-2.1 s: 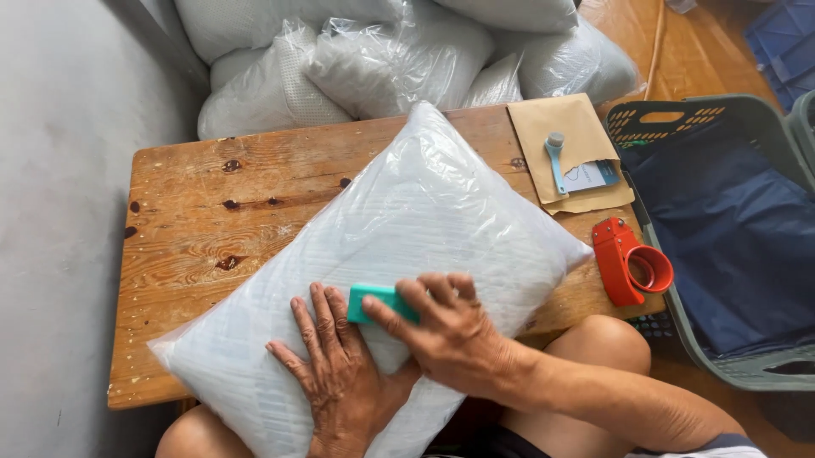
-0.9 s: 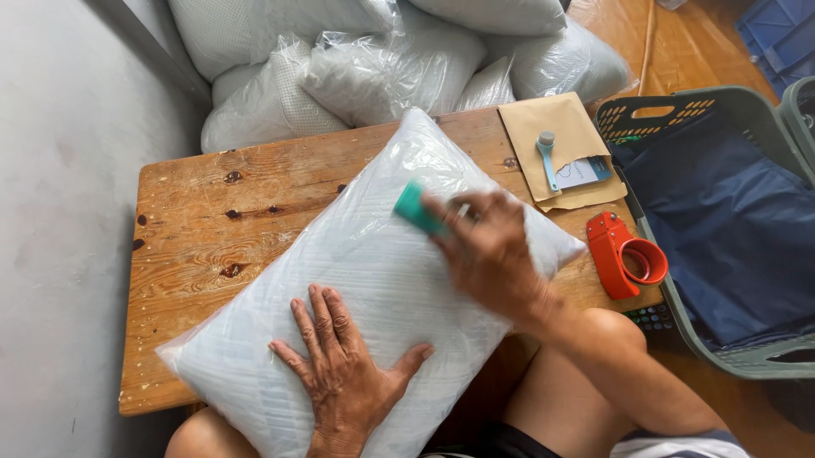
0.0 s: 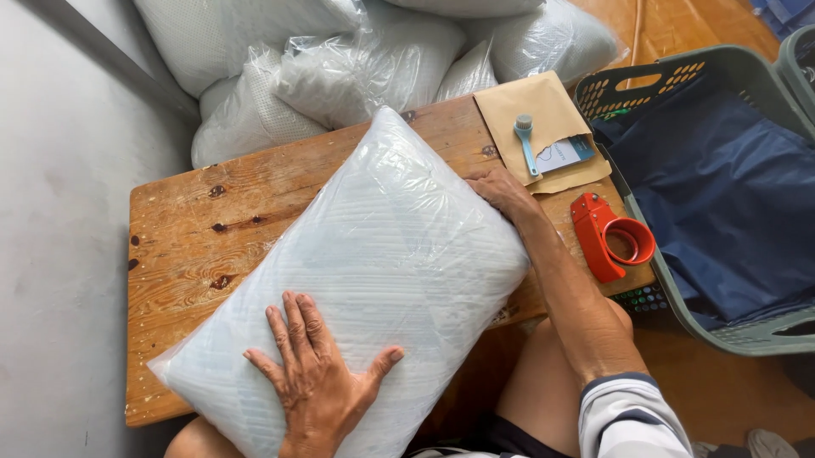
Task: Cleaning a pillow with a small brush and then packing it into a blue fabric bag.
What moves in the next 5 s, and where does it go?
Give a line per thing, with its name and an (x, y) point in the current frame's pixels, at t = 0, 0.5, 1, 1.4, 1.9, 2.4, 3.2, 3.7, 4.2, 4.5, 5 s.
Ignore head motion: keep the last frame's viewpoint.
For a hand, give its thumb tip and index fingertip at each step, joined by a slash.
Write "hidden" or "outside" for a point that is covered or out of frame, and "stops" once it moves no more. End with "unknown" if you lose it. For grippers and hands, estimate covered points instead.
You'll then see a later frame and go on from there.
teal block brush: (458, 174) (461, 175) (460, 174) (458, 174) (479, 124) (429, 200) (427, 147) (403, 182) (438, 153) (411, 206) (347, 338)
white pillow in clear plastic: (357, 282) (376, 284) (382, 281) (384, 280) (375, 281) (357, 293) (330, 286) (327, 295) (336, 284) stops
left hand: (399, 348)/(297, 298) (419, 160)/(418, 163) (418, 167)/(420, 167) (414, 177)/(422, 175) (401, 301)/(335, 230) (390, 362)/(282, 302) (322, 378)/(229, 342) (351, 374)/(235, 307) (376, 366)/(279, 288) (376, 364)/(281, 286) (364, 356)/(275, 282)
right hand: (461, 183)/(456, 184) (461, 177)/(459, 176) (462, 177)/(458, 178) (462, 177)/(458, 177) (476, 143)/(485, 117) (437, 219)/(423, 193) (438, 154)/(433, 156) (413, 200)/(412, 166) (439, 166)/(440, 149) (452, 173)/(445, 176) (366, 335)/(337, 323)

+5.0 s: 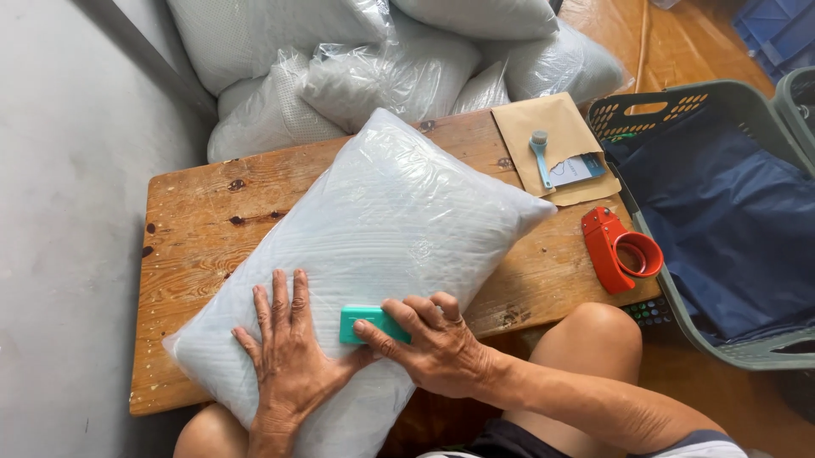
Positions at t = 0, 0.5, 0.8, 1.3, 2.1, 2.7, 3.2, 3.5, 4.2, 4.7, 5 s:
teal block brush: (373, 326) (473, 178) (495, 158) (425, 247) (471, 214) (495, 181) (540, 158) (399, 332) (509, 191) (407, 352) (527, 182)
left hand: (381, 348)/(298, 271) (385, 353)/(302, 272) (384, 351)/(300, 270) (377, 349)/(296, 269) (375, 343)/(296, 264) (379, 344)/(301, 263) (372, 353)/(293, 264) (364, 354)/(288, 260) (372, 354)/(296, 260) (360, 350)/(289, 258) (362, 350)/(291, 259)
right hand: (390, 325)/(365, 310) (483, 184)/(473, 183) (498, 168)/(498, 157) (436, 263)/(419, 240) (482, 232)/(487, 195) (504, 184)/(499, 166) (534, 172)/(545, 145) (410, 333)/(387, 324) (522, 199)/(505, 190) (416, 344)/(400, 338) (524, 201)/(534, 173)

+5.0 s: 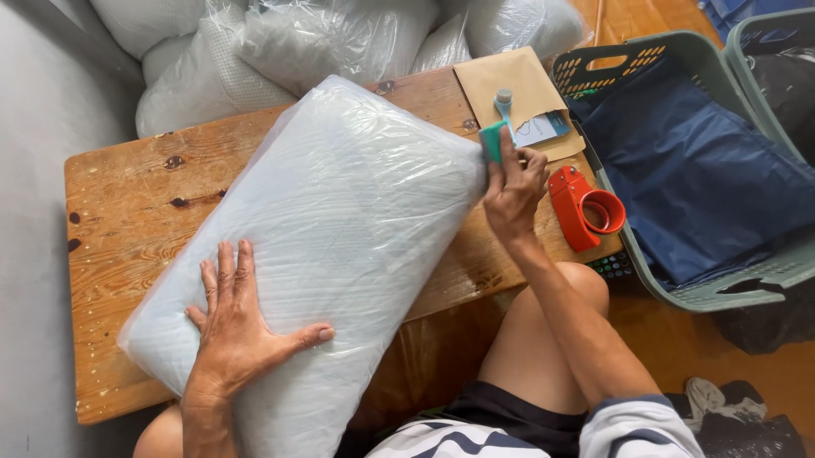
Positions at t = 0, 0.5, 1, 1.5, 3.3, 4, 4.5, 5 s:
teal block brush: (494, 142) (452, 241) (474, 165) (537, 95) (524, 91) stops
white pillow in clear plastic: (312, 257) (319, 256) (316, 260) (312, 257) hidden hidden (337, 192) (321, 235)
blue fabric zip bag with clear window: (684, 172) (684, 172) (684, 172) (684, 172) (684, 172) (697, 175) outside (312, 102)
left hand: (330, 332)/(242, 241) (327, 324)/(237, 239) (329, 329)/(237, 242) (234, 371)/(132, 383) unknown
right hand: (492, 163)/(502, 132) (447, 248)/(475, 218) (482, 184)/(497, 147) (529, 109)/(550, 96) (759, 180)/(764, 179) (795, 199)/(814, 195) outside (315, 254)/(299, 261)

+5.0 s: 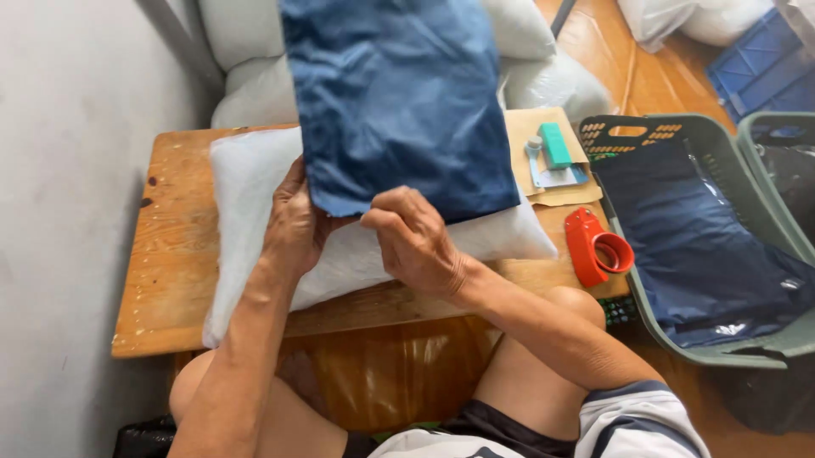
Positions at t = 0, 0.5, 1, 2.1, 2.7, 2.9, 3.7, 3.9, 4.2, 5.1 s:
blue fabric zip bag with clear window: (397, 108) (363, 135) (361, 142) (380, 127) (383, 153) (396, 128) (329, 183) (341, 194) (337, 180) (334, 176)
left hand: (320, 173)/(328, 158) (331, 191)/(338, 172) (336, 228)/(345, 214) (377, 154)/(356, 158) (440, 116)/(434, 142) (333, 39)/(339, 57) (116, 191)/(135, 211) (122, 259)/(101, 230) (164, 182)/(94, 152) (479, 217)/(484, 212)
right hand: (380, 216)/(367, 218) (336, 245)/(348, 214) (357, 247)/(358, 220) (444, 174)/(471, 159) (444, 159)/(461, 123) (489, 152)/(497, 111) (529, 153)/(548, 133) (517, 162)/(532, 133) (503, 162)/(499, 152) (482, 194)/(474, 169)

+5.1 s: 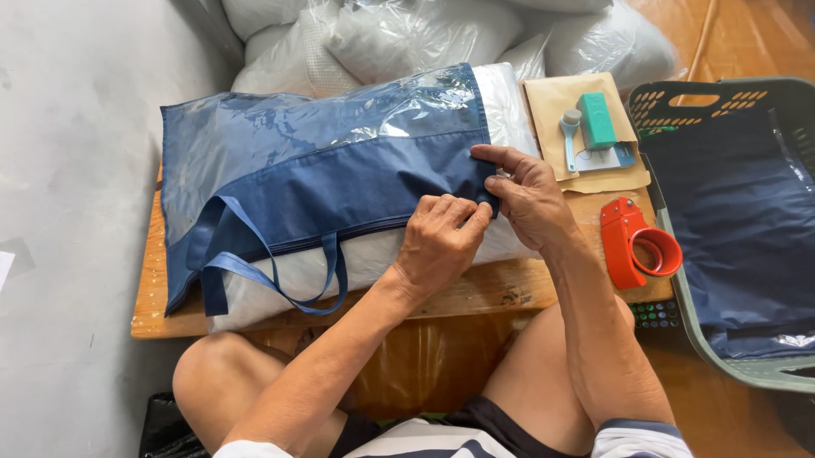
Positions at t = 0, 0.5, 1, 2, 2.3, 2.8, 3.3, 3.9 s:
left hand: (480, 215)/(486, 210) (485, 217)/(489, 216) (473, 219)/(468, 212) (386, 235)/(382, 250) (347, 243)/(344, 263) (275, 259)/(267, 260) (278, 258)/(276, 251) (196, 291)/(192, 287)
right hand: (487, 185)/(479, 157) (486, 206)/(478, 160) (485, 200)/(479, 159) (473, 198)/(476, 155) (475, 196)/(478, 154) (490, 189)/(498, 141) (353, 236)/(353, 236) (364, 227)/(368, 239)

